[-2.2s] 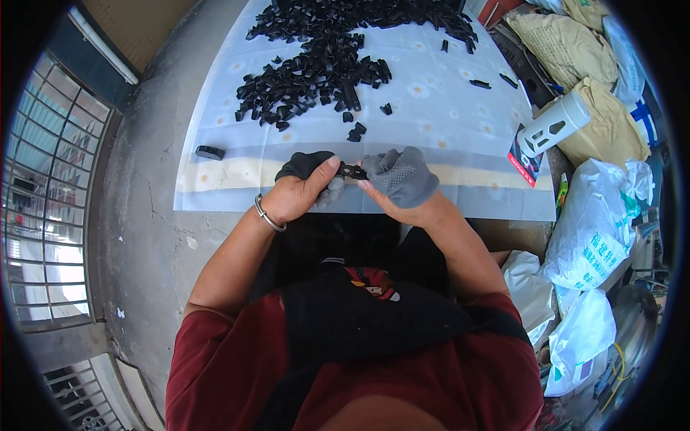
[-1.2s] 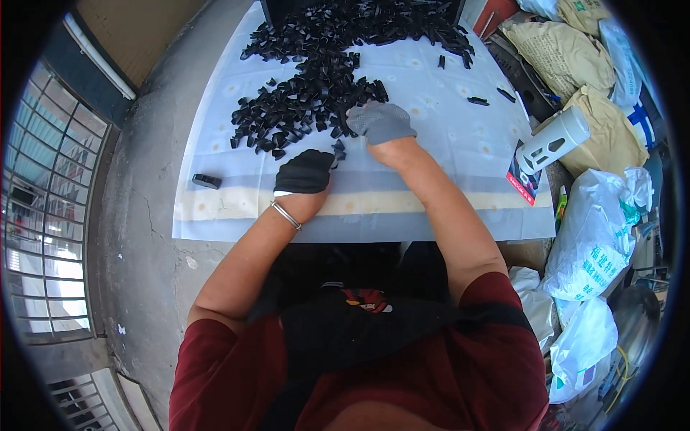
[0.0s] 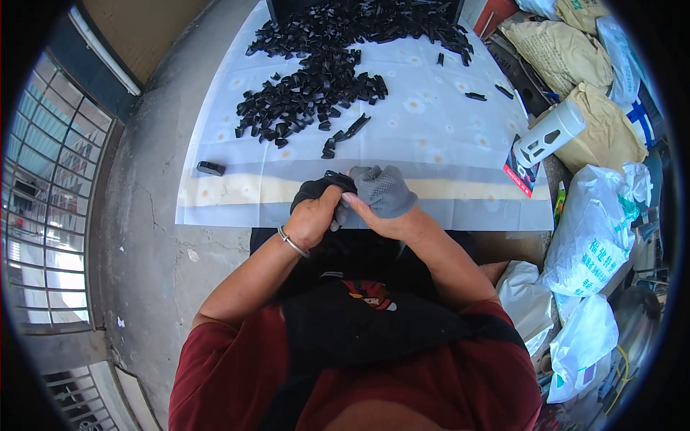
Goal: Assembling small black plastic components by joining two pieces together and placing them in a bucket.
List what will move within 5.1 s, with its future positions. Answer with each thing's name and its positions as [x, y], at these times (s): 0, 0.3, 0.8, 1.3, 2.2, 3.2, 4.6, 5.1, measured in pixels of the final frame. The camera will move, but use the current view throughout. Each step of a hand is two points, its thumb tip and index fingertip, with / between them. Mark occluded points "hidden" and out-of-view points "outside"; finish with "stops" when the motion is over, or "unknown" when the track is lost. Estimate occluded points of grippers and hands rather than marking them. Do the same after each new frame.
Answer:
long black plastic piece: [358, 124] [358, 124] [358, 124] [358, 124] [358, 124] [354, 103] [363, 184] [346, 187]
small black plastic cap: [328, 154] [328, 154] [328, 154] [328, 154] [328, 154] [329, 130] [343, 185] [335, 186]
left hand: [342, 191]/[348, 197] [322, 171]/[335, 190] [324, 167]/[331, 193] [325, 161]/[326, 185] [323, 169]/[338, 185] [326, 138]/[326, 131] [352, 190]/[355, 180] [329, 171]/[332, 192]
right hand: [349, 195]/[351, 181] [352, 188]/[353, 176] [355, 196]/[354, 185] [347, 187]/[351, 188] [347, 199]/[350, 193] [358, 121]/[350, 112] [356, 204]/[355, 184] [357, 201]/[360, 192]

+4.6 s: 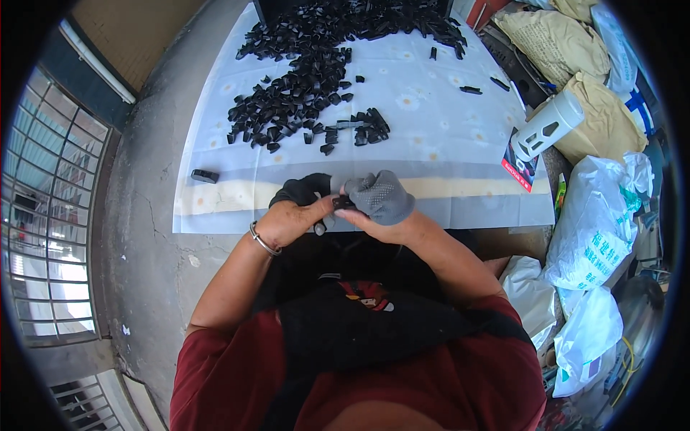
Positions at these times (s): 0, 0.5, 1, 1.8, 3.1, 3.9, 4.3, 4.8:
long black plastic piece: [344, 201] [325, 205] [334, 209] hidden hidden hidden hidden hidden
long black plastic piece: [350, 124] [350, 124] [350, 124] hidden [347, 196] hidden hidden hidden
small black plastic cap: [327, 149] [327, 149] [327, 149] [320, 135] [342, 191] hidden hidden hidden
long black plastic piece: hidden hidden hidden hidden [382, 129] [376, 164] [372, 183] [346, 210]
small black plastic cap: hidden hidden hidden hidden hidden hidden [348, 192] [337, 205]
left hand: [336, 204]/[340, 192] [313, 185]/[318, 205] [322, 186]/[321, 206] [313, 147]/[320, 138] [337, 186]/[336, 200] [332, 144]/[331, 134] [340, 195]/[338, 182] [326, 195]/[333, 208]
right hand: [342, 218]/[340, 197] [342, 214]/[346, 204] [352, 217]/[353, 210] [344, 123]/[337, 119] [355, 214]/[354, 207] [390, 133]/[389, 121] [368, 193]/[374, 171] [346, 220]/[351, 200]

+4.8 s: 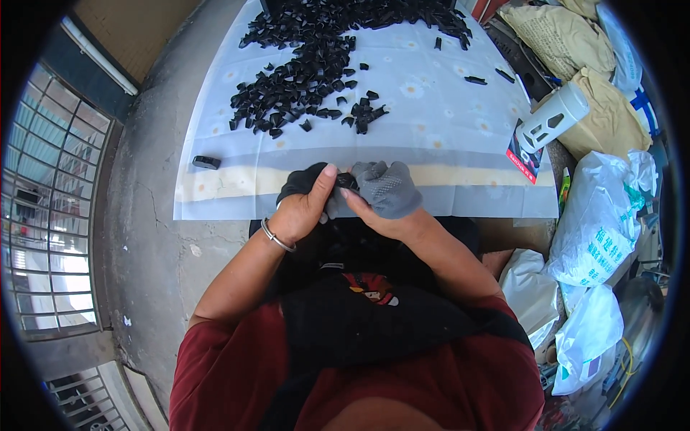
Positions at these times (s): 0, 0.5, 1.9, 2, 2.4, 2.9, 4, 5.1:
long black plastic piece: [374, 114] [374, 114] [380, 136] [376, 147] [348, 181] [344, 176] hidden hidden
bunch of long black plastic pieces: hidden hidden hidden hidden hidden hidden outside [393, 5]
left hand: [328, 167]/[335, 182] [330, 162]/[329, 185] [359, 148]/[360, 135] [355, 166]/[360, 150] [334, 169]/[346, 177] [327, 159]/[325, 180] [369, 95]/[339, 97] outside
right hand: [348, 194]/[353, 174] [356, 192]/[361, 182] [369, 144]/[372, 126] [364, 161]/[365, 146] [341, 193]/[346, 168] [360, 189]/[360, 175] [401, 180]/[396, 156] outside

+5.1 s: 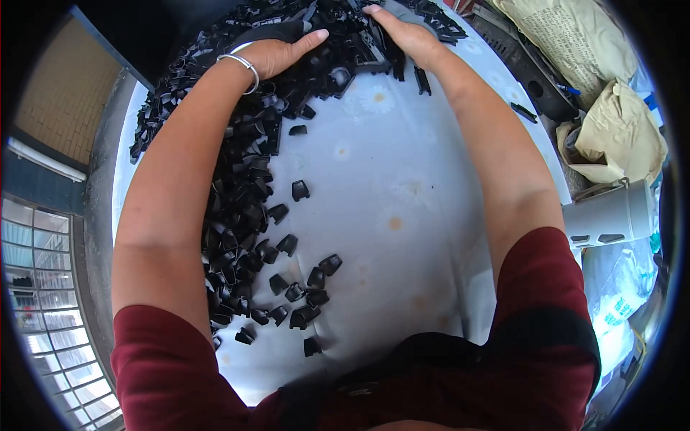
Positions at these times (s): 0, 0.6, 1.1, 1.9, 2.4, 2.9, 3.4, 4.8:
bunch of long black plastic pieces: [350, 45] [392, 110] [427, 269] [388, 316] [417, 286] stops
left hand: [330, 31]/[295, 32] [440, 92]/[402, 55] outside/[405, 422] outside outside unknown
right hand: [382, 4]/[389, 6] [436, 52]/[427, 48] [590, 190]/[583, 168] unknown

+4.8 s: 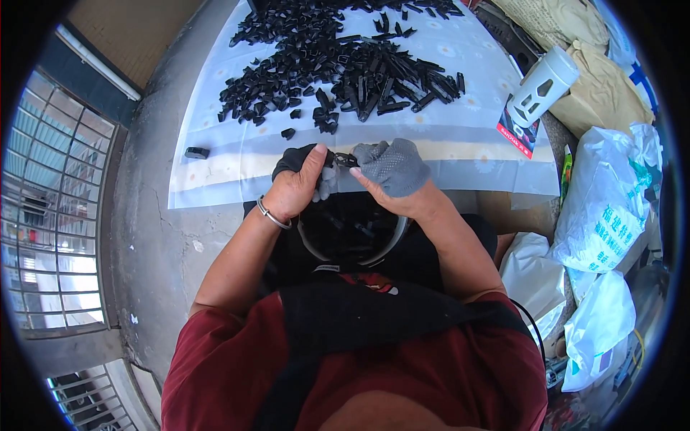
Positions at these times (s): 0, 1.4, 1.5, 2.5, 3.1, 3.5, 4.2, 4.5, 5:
long black plastic piece: hidden hidden hidden hidden [419, 180] [353, 179] [347, 181] hidden hidden
left hand: [325, 143]/[330, 168] [356, 138]/[350, 131] [360, 138]/[355, 131] [394, 150]/[393, 142] [415, 179]/[417, 147] [343, 169]/[343, 166] [343, 163]/[341, 177] [338, 157]/[327, 157] [324, 126]/[324, 118]
right hand: [356, 173]/[360, 157] [446, 128]/[438, 125] [450, 126]/[442, 124] [473, 148]/[463, 137] [439, 190]/[432, 170] [366, 186]/[366, 169] [351, 192]/[352, 182] [384, 147]/[380, 137] [395, 117]/[384, 111]

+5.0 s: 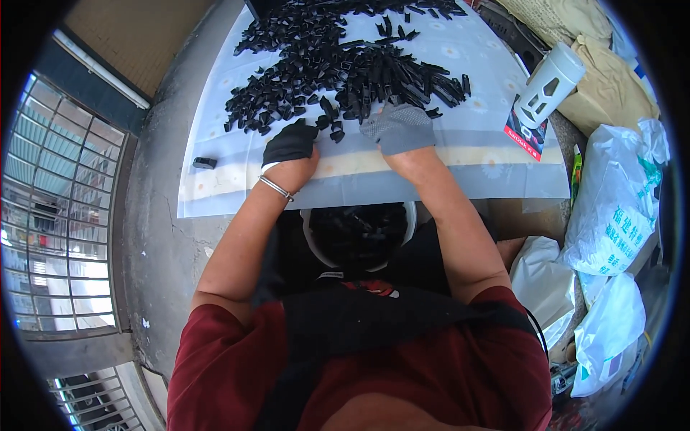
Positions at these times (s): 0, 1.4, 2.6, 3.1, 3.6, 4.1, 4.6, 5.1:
long black plastic piece: hidden [455, 157] [360, 167] [344, 177] hidden hidden hidden hidden
long black plastic piece: hidden hidden hidden hidden hidden [398, 135] [368, 148] [336, 162]
left hand: [312, 143]/[312, 134] [430, 149]/[430, 138] [327, 148]/[337, 169] [338, 162]/[338, 176] [345, 136]/[346, 124] [335, 146]/[338, 137] [326, 153]/[319, 148] [324, 162]/[334, 167]
right hand: [382, 129]/[371, 124] [455, 166]/[454, 153] [370, 179]/[373, 170] [349, 190]/[353, 176] [410, 126]/[402, 115] [405, 137]/[397, 123] [374, 159]/[373, 146] [342, 174]/[341, 156]

